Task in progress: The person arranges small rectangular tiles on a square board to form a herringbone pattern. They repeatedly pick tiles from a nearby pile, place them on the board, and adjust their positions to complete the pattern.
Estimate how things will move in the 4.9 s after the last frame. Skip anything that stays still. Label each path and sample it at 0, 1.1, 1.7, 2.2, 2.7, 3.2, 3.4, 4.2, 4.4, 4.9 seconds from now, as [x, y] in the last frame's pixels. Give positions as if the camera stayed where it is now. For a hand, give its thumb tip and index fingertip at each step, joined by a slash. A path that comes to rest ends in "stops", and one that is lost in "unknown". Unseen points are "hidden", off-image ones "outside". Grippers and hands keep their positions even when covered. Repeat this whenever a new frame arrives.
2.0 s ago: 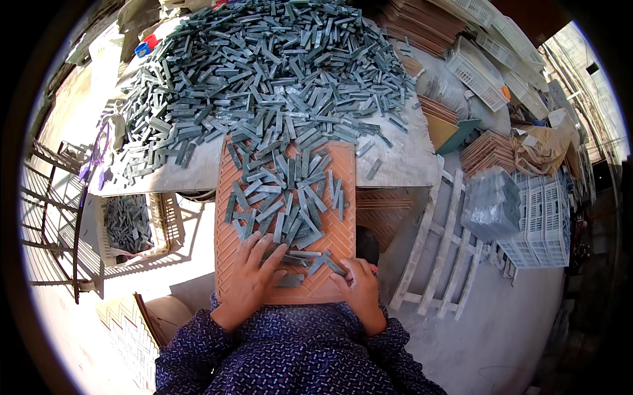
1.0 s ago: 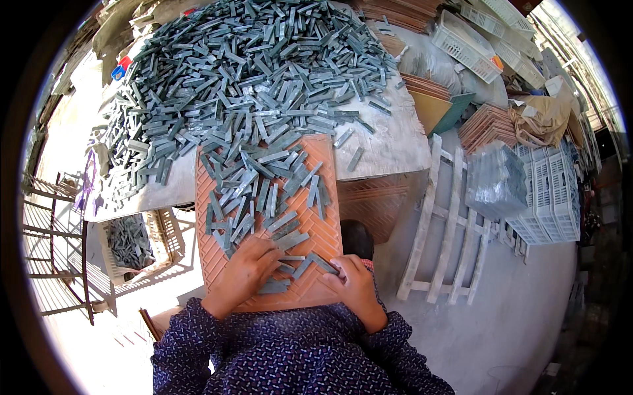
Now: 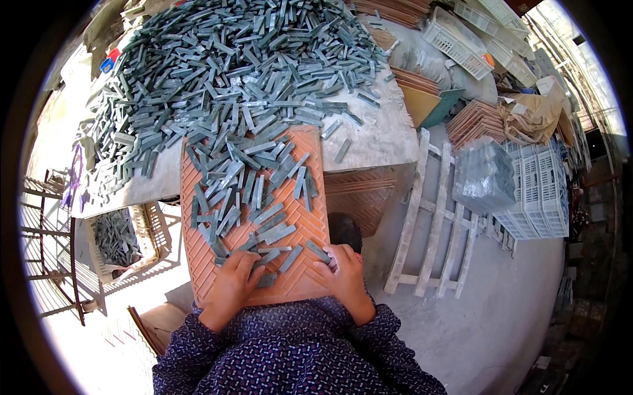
gray-green rectangular tile: [316, 251] [349, 151] [353, 145] stops
gray-green rectangular tile: [281, 234] [281, 234] [281, 234] [281, 234] [310, 248] [320, 255] [322, 273] [311, 265] stops
gray-green rectangular tile: hidden hidden hidden [270, 259] [272, 262] [288, 279] [289, 275] [299, 289] [295, 285] [296, 267]
left hand: [261, 271]/[257, 258] [265, 269]/[263, 258] [265, 268]/[262, 257] [263, 269]/[260, 257] [262, 274]/[262, 262] [281, 280]/[289, 284] [279, 287]/[285, 279] [287, 298]/[292, 291] [285, 290]/[286, 277] [275, 266]/[270, 257]
right hand: [318, 262]/[326, 250] [349, 162]/[353, 155] [341, 156]/[357, 133] [304, 240]/[303, 225] [320, 252]/[320, 246] [323, 264]/[326, 253] [328, 280]/[330, 270] [313, 289]/[312, 274] [309, 287]/[305, 276] [308, 267]/[304, 256]

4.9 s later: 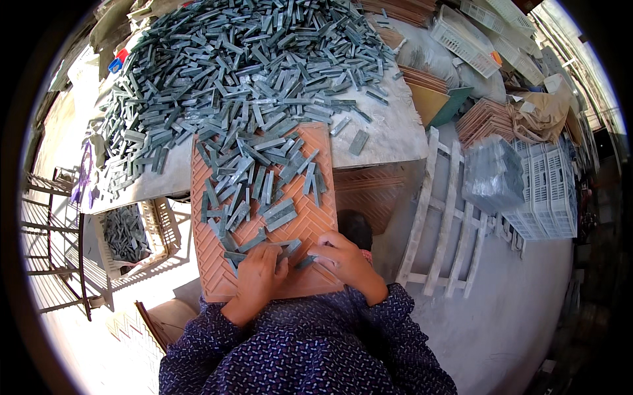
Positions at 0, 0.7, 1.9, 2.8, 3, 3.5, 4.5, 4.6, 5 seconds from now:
gray-green rectangular tile: [290, 250] [278, 269] [298, 252] stops
gray-green rectangular tile: hidden hidden [278, 209] [278, 209] [278, 209] [278, 209] [316, 217] [327, 225] [330, 234]
gray-green rectangular tile: hidden hidden [281, 215] [281, 215] [281, 215] [281, 215] [305, 223] stops
gray-green rectangular tile: hidden hidden [283, 221] [283, 221] [283, 221] [283, 221] [308, 233] [307, 234] [296, 239]
left hand: [284, 261]/[279, 253] [291, 271]/[292, 265] [293, 268]/[297, 248] [289, 264]/[293, 249] [291, 264]/[295, 251] [281, 247]/[282, 235] [293, 240]/[295, 227] [293, 241]/[294, 228] [279, 250]/[282, 236]
right hand: [317, 263]/[313, 252] [311, 268]/[307, 249] [328, 261]/[331, 248] [312, 245]/[309, 236] [311, 243]/[308, 235] [305, 226]/[304, 215] [327, 226]/[330, 217] [333, 236]/[337, 227] [334, 250]/[338, 237]

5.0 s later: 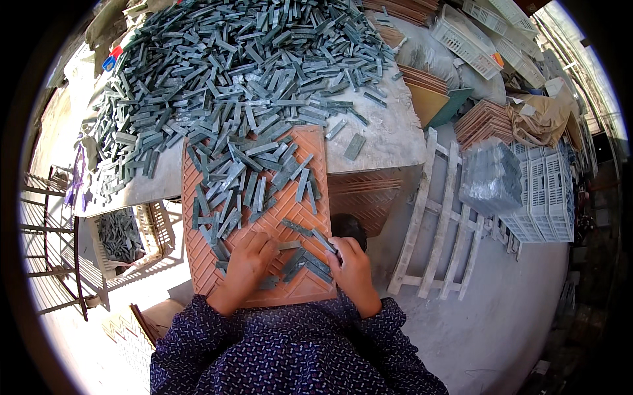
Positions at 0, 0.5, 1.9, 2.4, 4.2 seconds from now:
gray-green rectangular tile: [323, 241] [328, 258] hidden [317, 252] hidden
gray-green rectangular tile: [297, 228] [297, 228] [298, 229] [323, 239] hidden
left hand: [271, 257]/[275, 243] [273, 257]/[276, 248] [277, 266]/[278, 249] [280, 270]/[285, 250] [296, 207]/[292, 193]
right hand: [328, 256]/[332, 243] [334, 267]/[337, 257] [312, 243]/[313, 231] [329, 248]/[330, 236] [313, 211]/[321, 199]

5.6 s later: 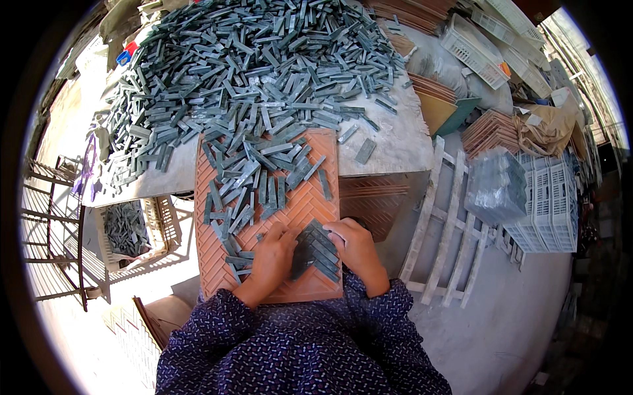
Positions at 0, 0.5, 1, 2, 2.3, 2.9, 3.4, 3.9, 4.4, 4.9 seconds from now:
gray-green rectangular tile: [324, 185] [323, 181] [330, 225] [323, 218] [321, 217] [320, 219] hidden hidden hidden hidden
gray-green rectangular tile: hidden hidden hidden [300, 175] [300, 175] [300, 175] [307, 179] [328, 215] [324, 210] [321, 209]
left hand: [292, 243]/[299, 231] [296, 204]/[292, 192] [310, 192]/[308, 183] [297, 237]/[300, 227] [299, 235]/[301, 219] [298, 238]/[305, 221] [285, 197]/[286, 184] [300, 183]/[301, 169] [305, 182]/[304, 171] [271, 220]/[269, 206]
right hand: [331, 236]/[328, 226] [326, 195]/[334, 182] [336, 235]/[337, 223] [327, 227]/[329, 219] [328, 226]/[331, 220] [325, 212]/[326, 203] [316, 183]/[314, 165] [336, 224]/[337, 214] [330, 217]/[332, 208] [306, 230]/[306, 226]

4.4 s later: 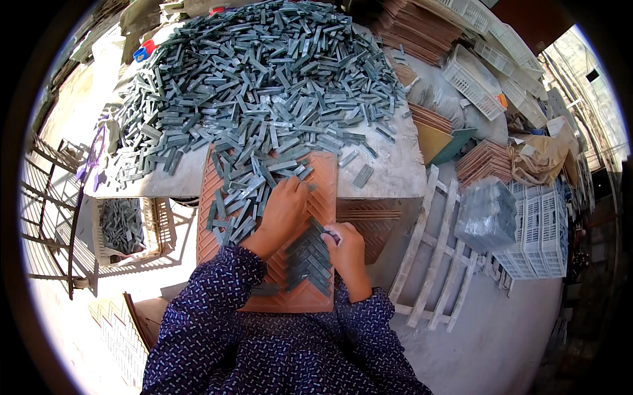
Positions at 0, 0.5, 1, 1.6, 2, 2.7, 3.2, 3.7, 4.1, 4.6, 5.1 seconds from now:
gray-green rectangular tile: hidden [265, 230] [280, 228] [298, 232] [300, 235] [302, 227] [305, 227] hidden hidden hidden hidden
gray-green rectangular tile: hidden hidden hidden hidden hidden hidden hidden hidden hidden [294, 213] [325, 209]
left hand: [304, 201]/[305, 190] [270, 233]/[270, 219] [274, 237]/[276, 224] [289, 244]/[292, 232] [288, 247]/[293, 235] [295, 237]/[296, 230] [297, 242]/[297, 230] [300, 241]/[297, 228] [295, 244]/[298, 237] [279, 240]/[281, 230] [283, 240]/[283, 232]
right hand: [325, 235]/[327, 228] [302, 246]/[302, 242] [315, 241]/[317, 234] [328, 246]/[330, 244] [327, 248]/[329, 246] [328, 242]/[331, 237] [326, 236]/[329, 230] [326, 233]/[331, 228] [330, 230]/[332, 227] [300, 213]/[293, 200] [341, 231]/[341, 220]

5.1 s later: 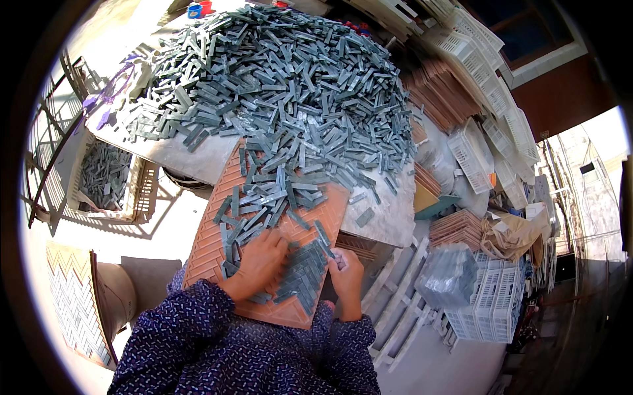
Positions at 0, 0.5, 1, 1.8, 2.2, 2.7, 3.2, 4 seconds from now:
gray-green rectangular tile: [299, 220] [299, 220] [299, 220] [301, 223] [308, 232] [310, 229] hidden hidden
gray-green rectangular tile: hidden hidden hidden hidden hidden hidden [318, 210] [321, 225]
left hand: [279, 253]/[282, 245] [291, 251]/[292, 243] [292, 246]/[297, 239] [289, 223]/[293, 217] [293, 240]/[295, 231] [294, 238]/[298, 232] [296, 220]/[305, 208] [311, 223]/[303, 214]
right hand: [331, 258]/[334, 249] [325, 254]/[329, 250] [325, 244]/[330, 241] [325, 247]/[331, 240] [321, 240]/[327, 230] [325, 233]/[329, 226] [327, 217]/[329, 205] [329, 232]/[330, 226]

